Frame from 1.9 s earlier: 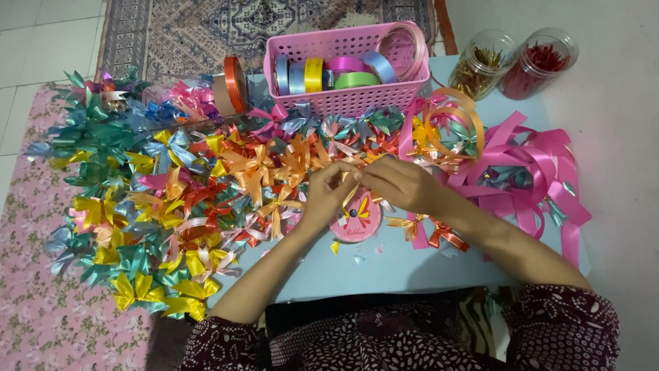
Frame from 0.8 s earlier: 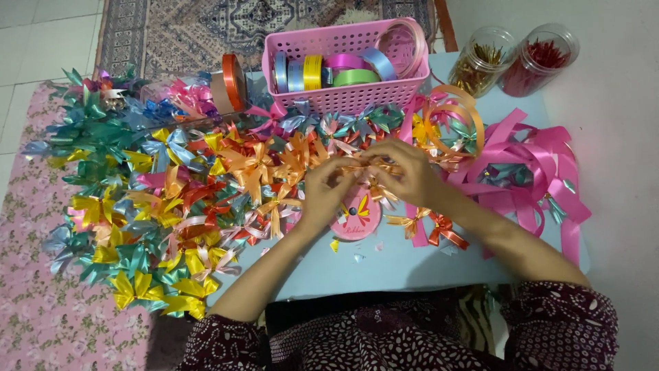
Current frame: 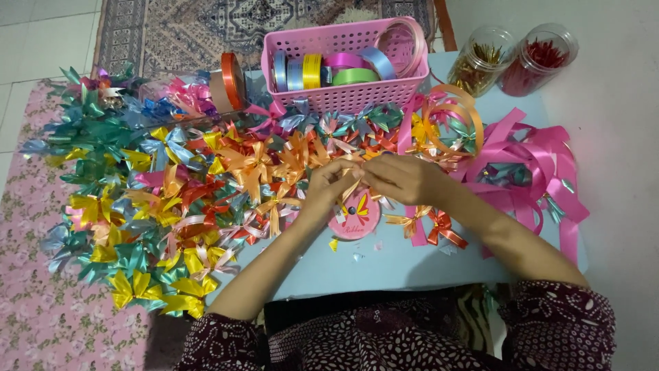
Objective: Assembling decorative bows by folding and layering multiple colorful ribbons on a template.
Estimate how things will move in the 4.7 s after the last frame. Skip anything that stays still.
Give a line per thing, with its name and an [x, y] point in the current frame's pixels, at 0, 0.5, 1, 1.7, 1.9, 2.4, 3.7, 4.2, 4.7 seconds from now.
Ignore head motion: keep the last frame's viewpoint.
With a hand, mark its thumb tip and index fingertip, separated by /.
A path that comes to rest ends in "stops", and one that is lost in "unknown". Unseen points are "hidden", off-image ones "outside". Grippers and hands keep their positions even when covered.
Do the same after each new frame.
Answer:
orange ribbon bow: [356, 175] [369, 160] [366, 162] [366, 173] [369, 177] [374, 184] [367, 167] [364, 175] [364, 182]
left hand: [366, 171]/[369, 168] [363, 172]/[363, 160] [357, 166]/[357, 154] [369, 177]/[369, 166] [372, 187]/[372, 179] [372, 193]/[375, 186] [364, 181]/[365, 162] [371, 181]/[365, 178] [358, 192]/[369, 180]
right hand: [366, 178]/[364, 177] [365, 166]/[364, 144] [369, 161]/[370, 154] [368, 173]/[368, 179] [371, 178]/[374, 187] [376, 185]/[383, 191] [367, 172]/[369, 168] [365, 171]/[365, 176] [372, 174]/[388, 174]

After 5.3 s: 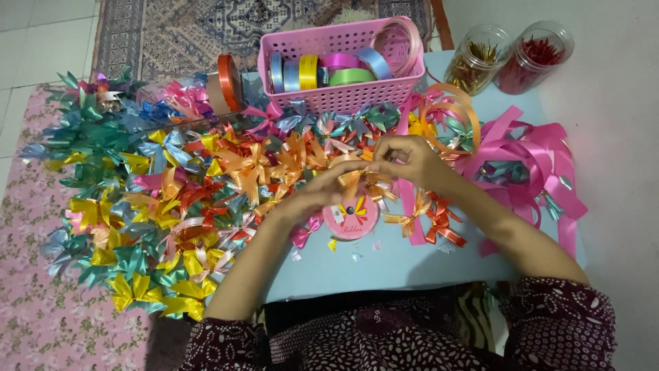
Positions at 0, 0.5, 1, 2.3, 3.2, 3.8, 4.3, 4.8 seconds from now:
orange ribbon bow: [360, 178] [365, 180] [371, 194] [361, 175] [361, 172] [363, 174] [365, 174] [365, 180]
left hand: [347, 195]/[370, 164] [363, 180]/[367, 169] [373, 208]/[376, 200] [366, 187]/[360, 185] [367, 179]/[362, 175] [365, 182]/[363, 175] [361, 174]/[364, 175] [359, 178]/[358, 181]
right hand: [370, 167]/[379, 169] [367, 174]/[370, 174] [359, 196]/[380, 200] [362, 177]/[353, 159] [362, 171]/[357, 160] [364, 172]/[362, 166] stops

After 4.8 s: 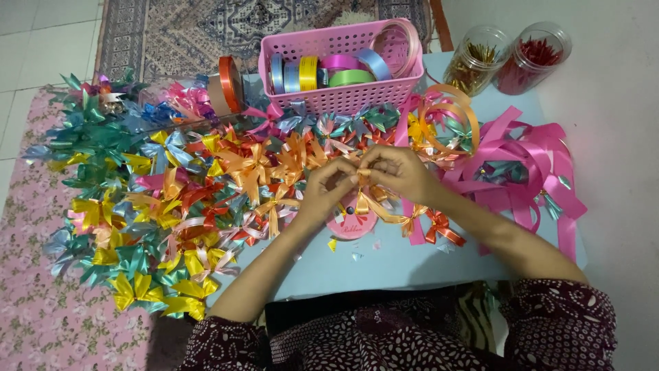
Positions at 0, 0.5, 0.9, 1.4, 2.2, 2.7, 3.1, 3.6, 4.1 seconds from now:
orange ribbon bow: [364, 179] [362, 183] [365, 173] [364, 170] [362, 182] [349, 165] stops
left hand: [358, 178]/[358, 180] [357, 181]/[351, 186] [370, 180]/[363, 169] [365, 177]/[361, 168] [374, 192]/[364, 194] [354, 164]/[351, 158] [351, 167]/[350, 159] [359, 172]/[353, 165] [357, 168]/[352, 166]
right hand: [364, 174]/[360, 168] [361, 176]/[357, 170] [370, 164]/[363, 156] [368, 167]/[360, 160] [360, 178]/[356, 177] [356, 176]/[355, 160] [366, 157]/[365, 150] [365, 164]/[362, 161] [361, 170]/[357, 155]

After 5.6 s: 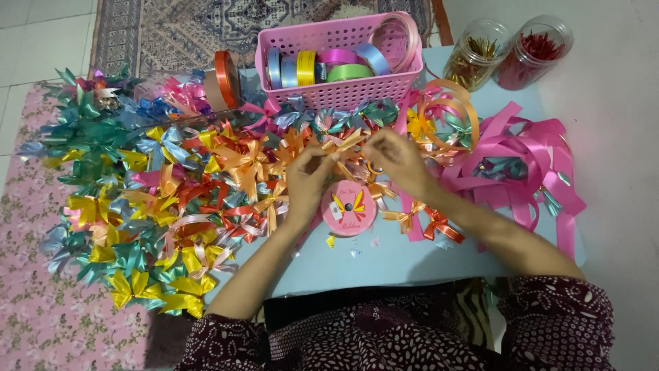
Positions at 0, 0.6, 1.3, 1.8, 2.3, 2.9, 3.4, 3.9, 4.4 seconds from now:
orange ribbon bow: [341, 150] [350, 157] [353, 160] [349, 157] [360, 160] [359, 161] [363, 162] [354, 167] [353, 165]
left hand: [339, 152]/[333, 153] [351, 162]/[345, 162] [354, 166]/[351, 163] [353, 164]/[346, 166] [358, 172]/[357, 166] [355, 167]/[354, 161] [358, 171]/[359, 164] [354, 163]/[353, 164] [357, 166]/[351, 163]
right hand: [365, 152]/[365, 148] [357, 161]/[359, 152] [352, 172]/[354, 159] [367, 157]/[365, 147] [365, 156]/[366, 150] [364, 152]/[368, 146] [362, 162]/[361, 161] [357, 169]/[359, 165] [359, 169]/[361, 164]

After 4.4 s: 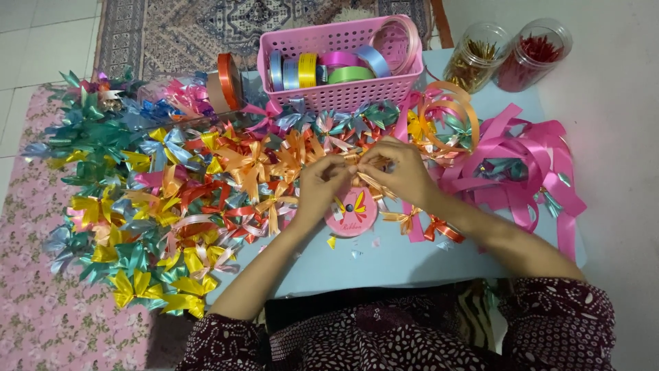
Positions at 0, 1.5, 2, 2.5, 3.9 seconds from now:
orange ribbon bow: [354, 166] [352, 162] [352, 160] [354, 163] [328, 151]
loose coil of orange ribbon: [449, 115] [449, 115] [449, 115] [449, 115] [443, 99]
left hand: [358, 167]/[352, 164] [351, 162]/[346, 161] [349, 163]/[342, 167] [361, 170]/[357, 166] [343, 163]/[348, 153]
right hand: [360, 170]/[362, 165] [356, 165]/[356, 156] [360, 162]/[362, 153] [361, 162]/[359, 153] [426, 120]/[435, 121]

